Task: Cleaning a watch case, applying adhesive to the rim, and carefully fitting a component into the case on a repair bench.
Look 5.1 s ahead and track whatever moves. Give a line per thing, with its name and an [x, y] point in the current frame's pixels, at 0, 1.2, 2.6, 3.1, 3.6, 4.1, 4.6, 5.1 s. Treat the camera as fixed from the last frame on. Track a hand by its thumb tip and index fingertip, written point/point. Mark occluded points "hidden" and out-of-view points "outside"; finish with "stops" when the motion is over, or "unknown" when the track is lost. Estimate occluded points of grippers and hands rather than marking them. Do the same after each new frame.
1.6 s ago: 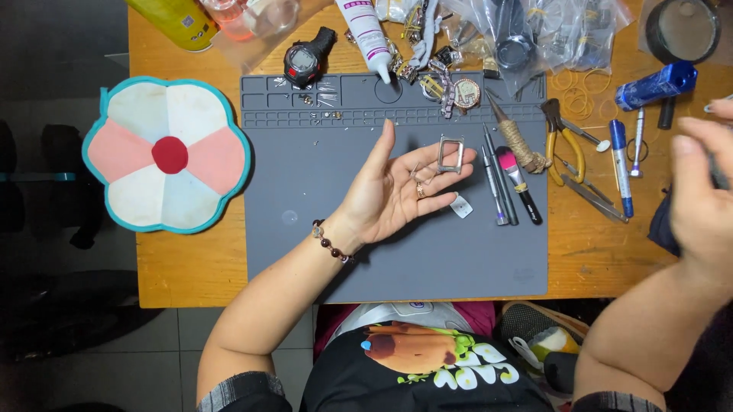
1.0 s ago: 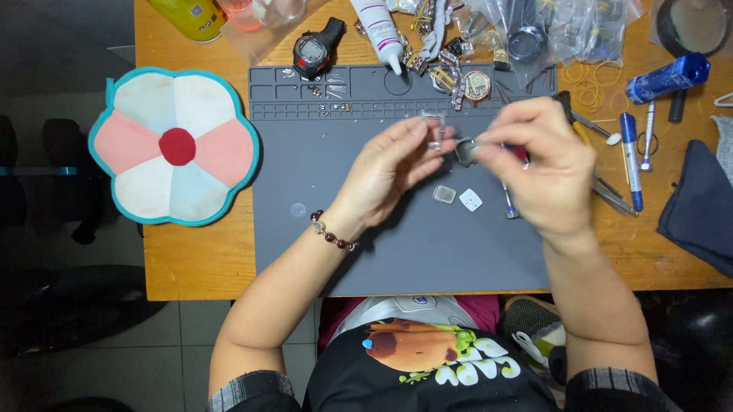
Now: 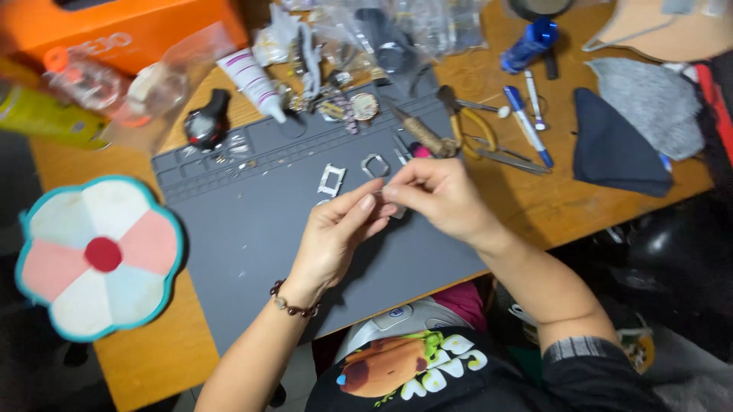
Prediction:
clear watch glass: [384, 195] [352, 187] [349, 182] [356, 182] [370, 189] [349, 183] stops
dark navy cleaning cloth: [613, 149] [538, 166] [385, 195] [368, 205] [380, 202] [417, 179] [405, 191] [360, 210]
left hand: [371, 200]/[377, 179] [325, 180]/[360, 163] [296, 186]/[353, 160] [303, 193]/[360, 166] [357, 200]/[369, 176] [349, 190]/[368, 167] [340, 185]/[356, 162] [314, 182]/[364, 163]
right hand: [385, 188]/[384, 187] [507, 126]/[514, 100] [387, 148]/[388, 152] [366, 168]/[371, 161] [381, 164]/[384, 166] [420, 128]/[424, 122] [405, 143]/[409, 127] [351, 187]/[356, 156]

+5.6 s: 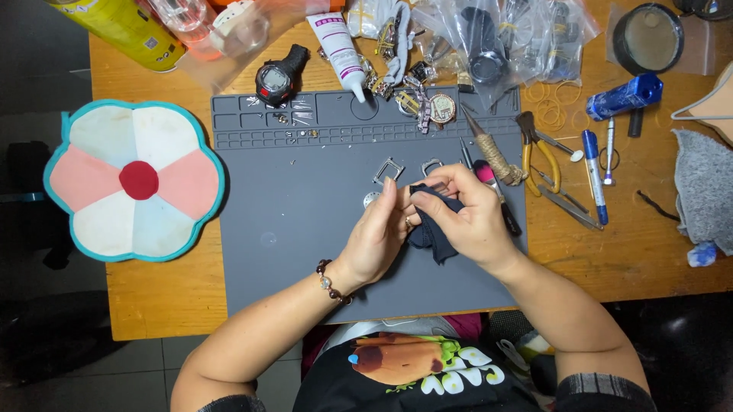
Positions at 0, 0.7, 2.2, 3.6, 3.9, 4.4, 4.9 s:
rectangular metal watch case: [388, 172] [388, 172] [388, 172] [401, 172] [416, 160] [432, 180] [433, 180]
clear watch glass: [426, 189] hidden [433, 193] [489, 132] [493, 141] [444, 175] [438, 179]
dark navy cleaning cloth: [433, 223] [441, 217] [616, 224] hidden [675, 212] stops
left hand: [386, 178]/[444, 179] [377, 180]/[436, 179] [422, 198]/[441, 192] [405, 182]/[394, 167] [411, 170]/[414, 155] [420, 189]/[429, 164] [422, 189]/[432, 166]
right hand: [418, 192]/[427, 182] [433, 177]/[433, 182] [681, 171]/[695, 162] [503, 129]/[507, 127] [500, 144]/[504, 139] [457, 174]/[456, 169] [450, 176]/[451, 173]

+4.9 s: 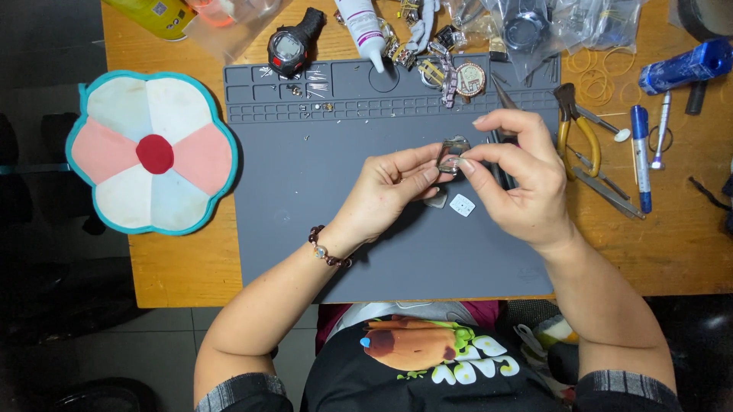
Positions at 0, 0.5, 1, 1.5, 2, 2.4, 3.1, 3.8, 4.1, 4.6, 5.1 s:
rectangular metal watch case: [449, 161] [433, 160] [439, 163] [435, 153] [434, 164] [439, 168] [451, 172] [451, 173] [451, 172] [443, 168] [444, 176]
clear watch glass: [454, 161] [505, 146] [477, 160] [460, 160] [447, 173] [452, 166] [454, 171] [453, 173] [453, 172] [447, 167] [448, 175]
left hand: [436, 172]/[449, 146] [431, 171]/[451, 151] [436, 182]/[461, 149] [443, 176]/[451, 135] [441, 176]/[454, 155] [438, 178]/[464, 161] [438, 172]/[466, 167] [437, 174]/[467, 167] [437, 174]/[466, 164] [450, 185]/[467, 168] [452, 191]/[468, 180]
right hand: [467, 158]/[468, 156] [517, 146]/[519, 140] [494, 154]/[498, 157] [473, 157]/[478, 157] [458, 172]/[450, 161] [463, 160]/[464, 161] [462, 162]/[462, 172] [461, 159]/[460, 167] [461, 158]/[460, 169] [461, 160]/[456, 160] [453, 177]/[455, 167]

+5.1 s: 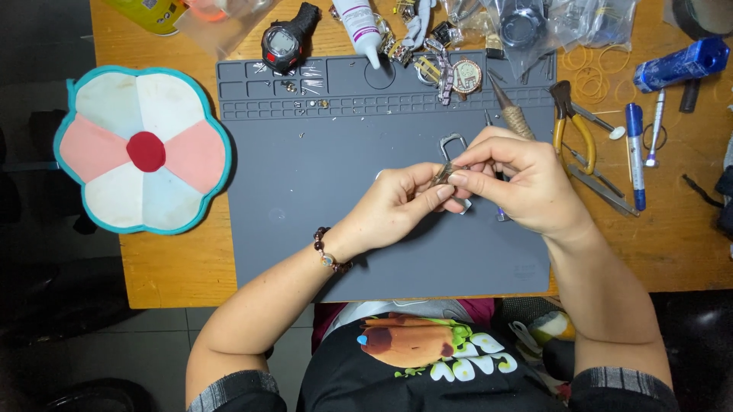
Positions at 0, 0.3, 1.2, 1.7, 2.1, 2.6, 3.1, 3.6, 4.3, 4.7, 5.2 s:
rectangular metal watch case: [442, 174] [440, 174] [450, 169] [446, 149] [393, 112] [406, 112] [412, 121] [414, 124] [412, 125] [416, 129] [427, 137]
clear watch glass: [446, 173] [443, 174] [451, 164] hidden hidden hidden [423, 180] [423, 180] [423, 180] hidden hidden
gray pen-shaped precision tool: hidden hidden hidden hidden hidden hidden hidden [482, 138] [511, 170] [558, 172] [575, 149]
left hand: [449, 188]/[466, 178] [446, 186]/[461, 183] [440, 170]/[460, 168] [439, 169]/[440, 168] [383, 120]/[395, 118] [397, 123]/[405, 116] [403, 127]/[422, 111] [402, 129]/[425, 114] [401, 130]/[424, 117] [406, 136]/[428, 123] [415, 141]/[439, 129]
right hand: [451, 175]/[453, 165] [448, 175]/[450, 164] [458, 161]/[452, 153] [452, 159]/[449, 131] [446, 156]/[440, 143] [438, 186]/[431, 184] [494, 133]/[504, 132] [485, 146]/[498, 144] [506, 120]/[515, 121] [529, 112]/[515, 105] [519, 136]/[484, 127]

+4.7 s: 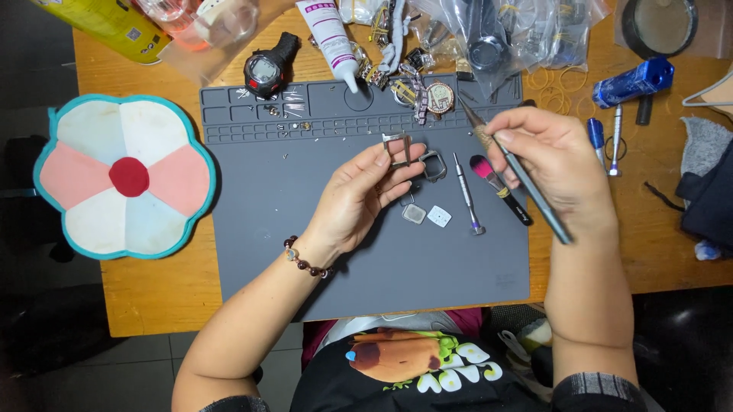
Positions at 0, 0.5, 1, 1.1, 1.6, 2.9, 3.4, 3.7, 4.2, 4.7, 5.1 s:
rectangular metal watch case: [396, 150] [406, 158] [421, 170] stops
gray pen-shaped precision tool: [529, 187] [542, 166] [499, 214] [494, 216] [484, 218] [488, 218] [488, 219] [488, 216] [484, 219] [482, 220] [487, 217]
left hand: [387, 157]/[408, 144] [395, 161]/[418, 149] [412, 182]/[427, 152] stops
right hand: [500, 132]/[487, 127] [491, 155]/[459, 147] [438, 184]/[447, 180] [436, 185]/[442, 182] [434, 182]/[435, 178] [435, 186]/[434, 187] [435, 187]/[432, 189] [437, 183]/[435, 183] [434, 186]/[433, 187] [432, 187]/[430, 188] [434, 191]/[432, 194]

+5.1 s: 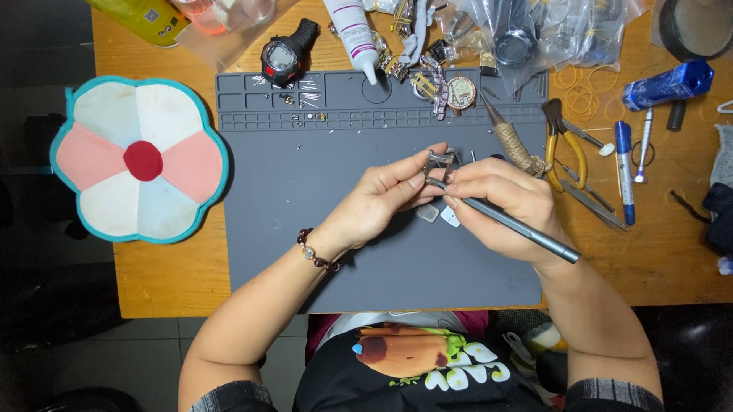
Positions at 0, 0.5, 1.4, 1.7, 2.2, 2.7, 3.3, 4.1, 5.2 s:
rectangular metal watch case: [438, 168] [445, 183] [442, 184] [443, 170] [443, 166] [441, 164] [440, 161] [438, 161] [436, 154]
gray pen-shaped precision tool: [505, 220] [518, 215] [523, 215] [516, 221] [507, 231] [502, 230] [493, 230] [482, 234] [469, 225]
left hand: [425, 175]/[443, 146] [426, 187]/[451, 161] [424, 186]/[450, 163] [424, 174]/[443, 157] [423, 175]/[444, 147] [420, 172]/[439, 142] [420, 168]/[438, 140] [420, 167]/[437, 141] [417, 162]/[433, 138]
right hand: [450, 190]/[448, 194] [458, 199]/[456, 203] [462, 202]/[456, 210] [456, 194]/[455, 202] [457, 198]/[457, 203] [454, 195]/[454, 201] [449, 193]/[448, 198] [446, 197]/[446, 203] [438, 185]/[438, 190]

